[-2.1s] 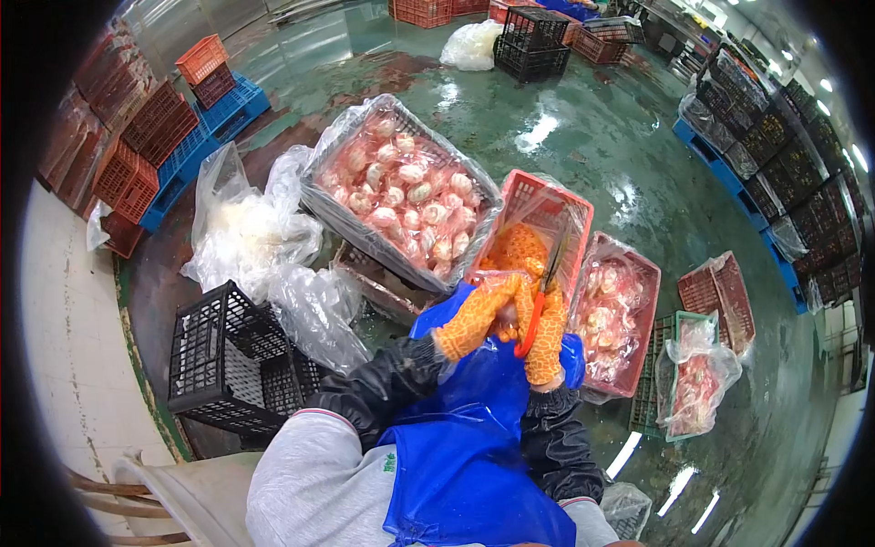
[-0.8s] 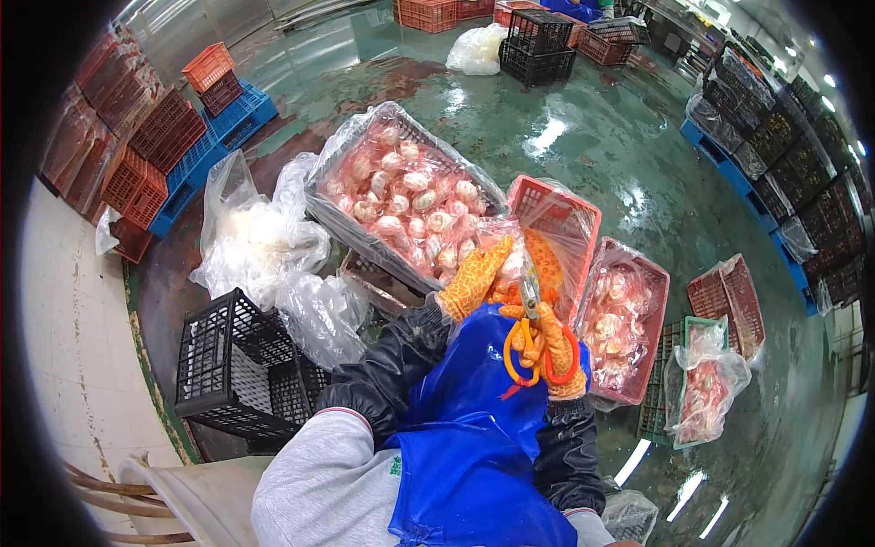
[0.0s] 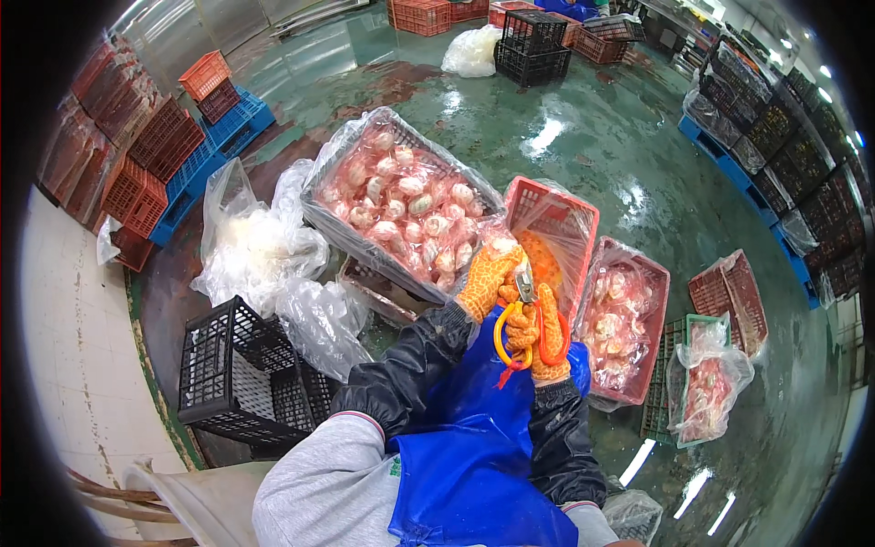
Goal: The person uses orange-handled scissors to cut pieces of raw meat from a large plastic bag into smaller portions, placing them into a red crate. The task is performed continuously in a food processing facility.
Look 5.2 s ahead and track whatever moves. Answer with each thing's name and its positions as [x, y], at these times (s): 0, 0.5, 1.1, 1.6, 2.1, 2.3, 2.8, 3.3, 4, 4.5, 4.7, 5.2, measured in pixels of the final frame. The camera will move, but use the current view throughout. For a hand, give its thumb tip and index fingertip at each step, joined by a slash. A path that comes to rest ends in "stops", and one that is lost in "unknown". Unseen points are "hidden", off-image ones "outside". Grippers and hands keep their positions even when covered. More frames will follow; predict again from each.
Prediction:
orange-handled scissors: [529, 306] [590, 349] [552, 312] [567, 309] [560, 313] [558, 308] [526, 329] [531, 329] [531, 325] [537, 321] [536, 321] [533, 308]
small plastic-wrapped white food piece: hidden hidden [437, 229] [529, 311] [526, 321] [523, 318] [499, 262] [511, 277] [513, 274] [516, 260] [516, 262] [511, 252]
left hand: [524, 254]/[526, 257] [446, 250]/[426, 203] [452, 240]/[455, 242] [518, 298]/[519, 302] [539, 310]/[539, 330] [535, 305]/[536, 319] [497, 255]/[498, 254] [514, 265]/[514, 261] [509, 264]/[521, 255] [516, 262]/[520, 250] [511, 249]/[524, 250] [520, 257]/[525, 260]
right hand: [548, 289]/[502, 292] [614, 331]/[599, 313] [534, 302]/[558, 279] [550, 312]/[560, 294] [545, 309]/[549, 293] [542, 308]/[549, 289] [503, 332]/[520, 309] [508, 329]/[514, 323] [516, 323]/[513, 322] [566, 311]/[507, 314] [565, 308]/[507, 310] [556, 296]/[517, 306]

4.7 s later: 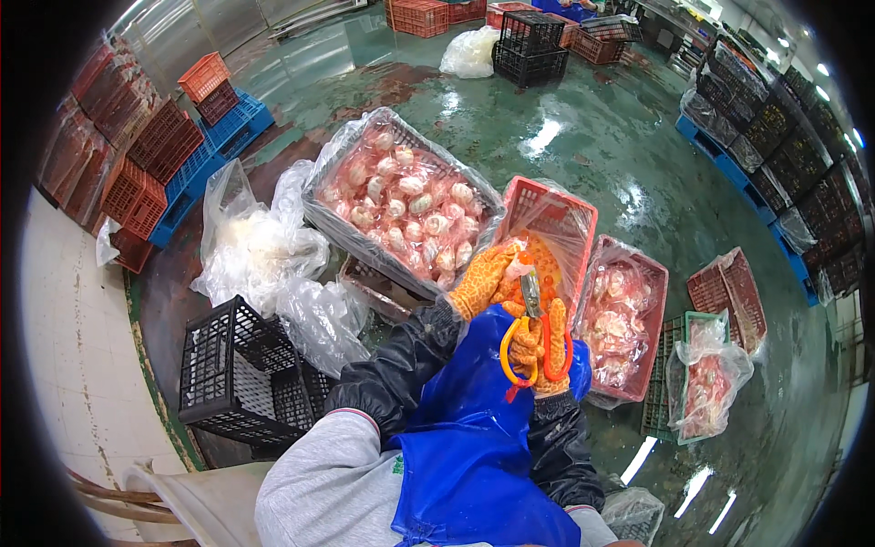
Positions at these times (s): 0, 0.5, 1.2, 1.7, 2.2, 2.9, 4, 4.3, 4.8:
orange-handled scissors: [535, 317] [532, 304] [584, 345] [570, 345] [545, 347] [544, 299] [536, 326] [518, 324] [527, 320]
small plastic-wrapped white food piece: hidden hidden hidden [368, 194] [384, 197] [510, 320] [492, 256] [501, 260] [510, 264]
left hand: [508, 246]/[521, 247] [517, 254]/[522, 258] [366, 198]/[353, 185] [368, 200]/[361, 200] [367, 186]/[368, 185] [521, 291]/[526, 289] [482, 245]/[491, 263] [500, 259]/[501, 258] [509, 262]/[512, 259]
right hand: [563, 304]/[506, 307] [554, 293]/[516, 303] [602, 324]/[584, 310] [583, 325]/[568, 313] [543, 325]/[538, 309] [523, 320]/[529, 294] [513, 326]/[528, 309] [495, 326]/[516, 303] [508, 318]/[512, 309]

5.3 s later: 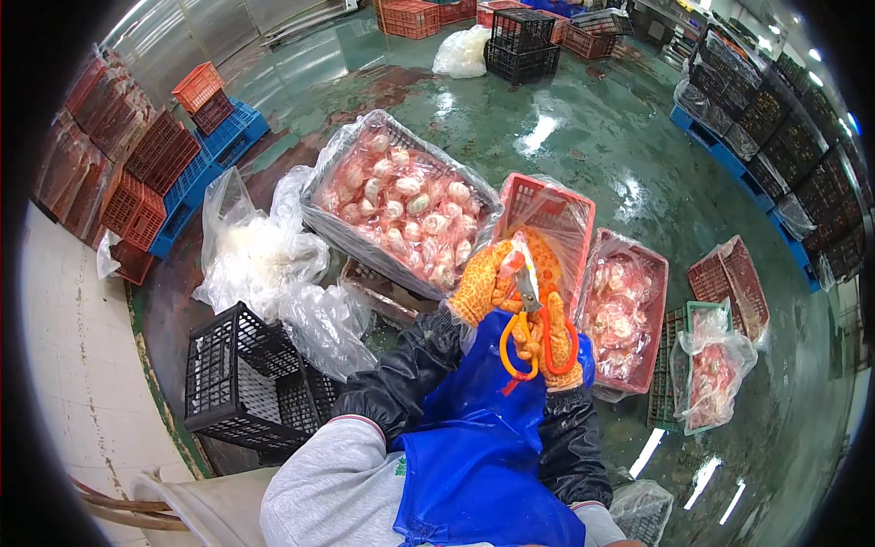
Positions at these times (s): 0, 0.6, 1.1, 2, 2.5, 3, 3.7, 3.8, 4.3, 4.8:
orange-handled scissors: [533, 312] [525, 299] [591, 332] [570, 304] [561, 301] [526, 320] [537, 318] [539, 317] [537, 310] [532, 303]
small plastic-wrapped white food piece: hidden hidden hidden [528, 276] [521, 289] [497, 262] [509, 270] [510, 269] [511, 254] [500, 252]
left hand: [514, 257]/[522, 255] [515, 252]/[512, 252] [461, 260]/[433, 235] [491, 280]/[503, 271] [509, 276]/[526, 285] [501, 261]/[503, 261] [505, 261]/[516, 267] [505, 258]/[518, 260] [515, 254]/[518, 248] [511, 262]/[517, 255]
right hand: [558, 297]/[510, 307] [545, 282]/[515, 294] [596, 319]/[587, 309] [549, 302]/[556, 286] [539, 302]/[546, 287] [506, 322]/[517, 310] [550, 308]/[515, 315] [559, 306]/[514, 316] [569, 298]/[519, 308] [554, 285]/[517, 297]

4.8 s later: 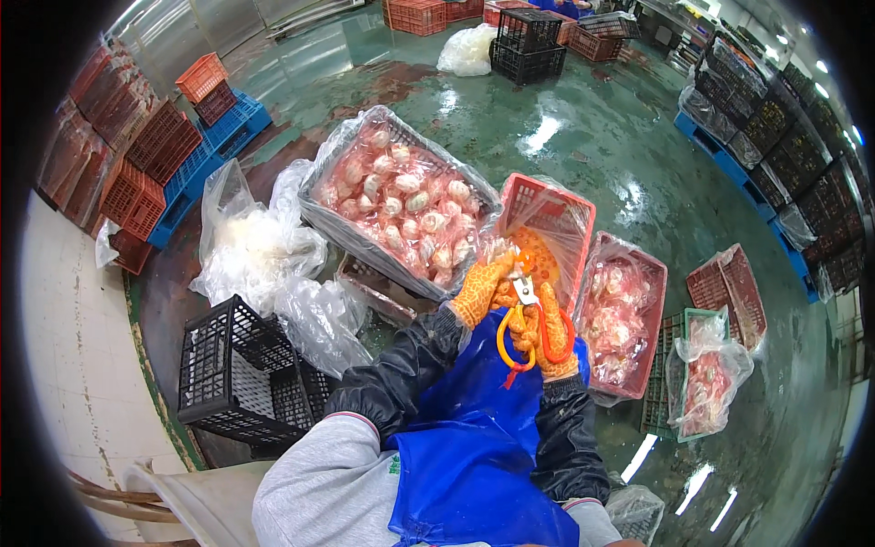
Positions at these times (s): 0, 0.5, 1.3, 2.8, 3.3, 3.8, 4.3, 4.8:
orange-handled scissors: [529, 306] [527, 304] [605, 333] [566, 290] [559, 289] [534, 308] [537, 297] [544, 297]
small plastic-wrapped white food piece: hidden hidden hidden [538, 284] [533, 292] [510, 242] [521, 251] [516, 256]
left hand: [509, 264]/[515, 257] [514, 261]/[512, 256] [523, 241]/[504, 216] [538, 271]/[546, 271] [538, 276]/[544, 287] [501, 237]/[503, 230] [516, 240]/[515, 246] [512, 259]/[518, 244]
right hand: [552, 289]/[514, 300] [545, 287]/[514, 295] [606, 325]/[606, 311] [548, 289]/[557, 274] [541, 295]/[553, 276] [516, 313]/[526, 294] [519, 294]/[520, 291] [566, 286]/[520, 300]

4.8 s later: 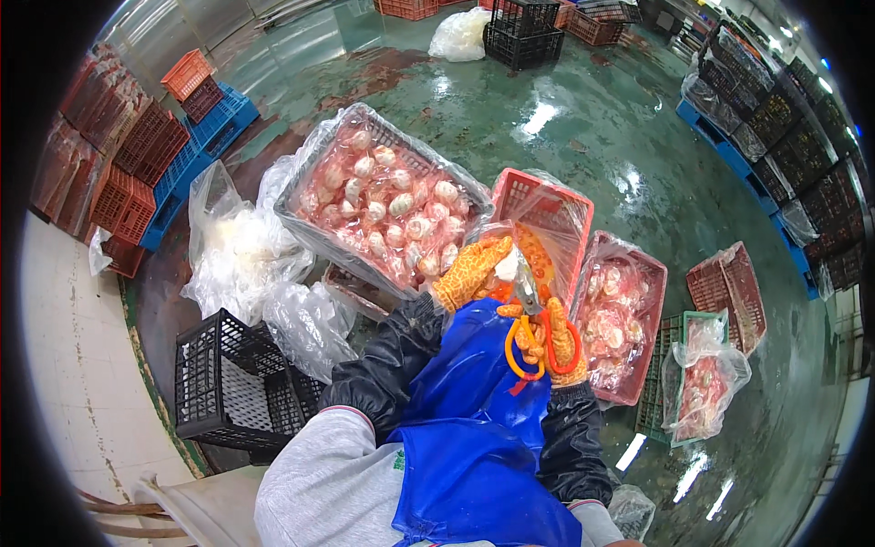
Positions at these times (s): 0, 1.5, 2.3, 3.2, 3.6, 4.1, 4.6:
orange-handled scissors: [533, 313] [563, 280] [556, 283] [559, 270] [561, 274] [541, 328] [553, 342]
small plastic-wrapped white food piece: [506, 263] [537, 249] [520, 250] [490, 251] [505, 232] [596, 230] hidden
left hand: [501, 267]/[509, 249] [537, 250]/[544, 248] [526, 252]/[533, 247] [499, 267]/[506, 254] [514, 239]/[517, 229] [593, 261]/[586, 240] [438, 198]/[418, 171]
right hand: [557, 303]/[509, 315] [549, 277]/[556, 259] [544, 278]/[556, 259] [545, 269]/[554, 254] [549, 277]/[560, 257] [551, 314]/[536, 317] [565, 322]/[554, 312]

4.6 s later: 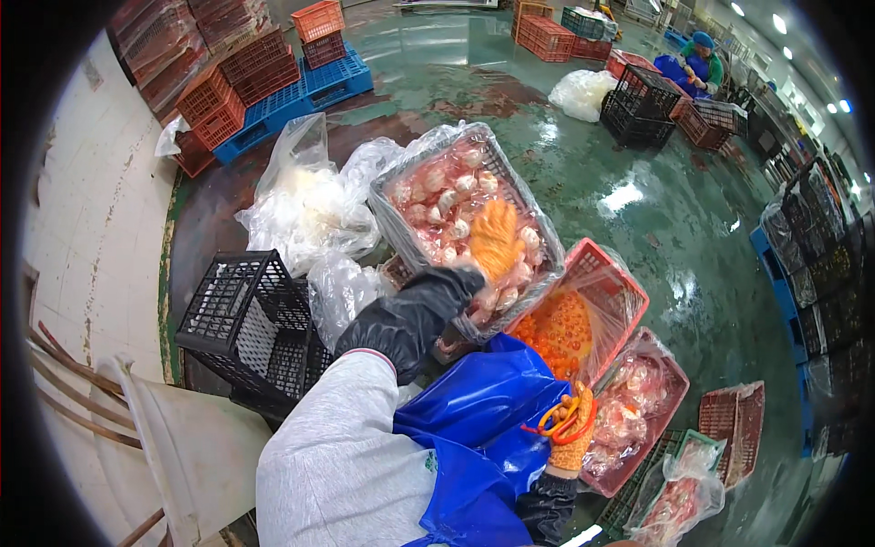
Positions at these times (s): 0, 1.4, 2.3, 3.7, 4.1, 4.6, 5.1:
orange-handled scissors: [569, 413] [609, 390] [555, 382] [566, 371] [561, 361] [615, 424] [602, 449]
small plastic-wrapped white food piece: hidden [586, 372] [570, 318] [567, 311] [556, 304] hidden hidden
left hand: [522, 242]/[513, 210] [577, 361]/[583, 364] [565, 307]/[569, 312] [568, 305]/[571, 310] [567, 314]/[569, 310] [601, 336]/[598, 311] [476, 204]/[459, 174]
right hand: [587, 399]/[581, 387] [593, 382]/[608, 368] [534, 380]/[555, 368] [595, 369]/[546, 353] [585, 352]/[538, 347] [615, 420]/[616, 407] [595, 442]/[604, 434]

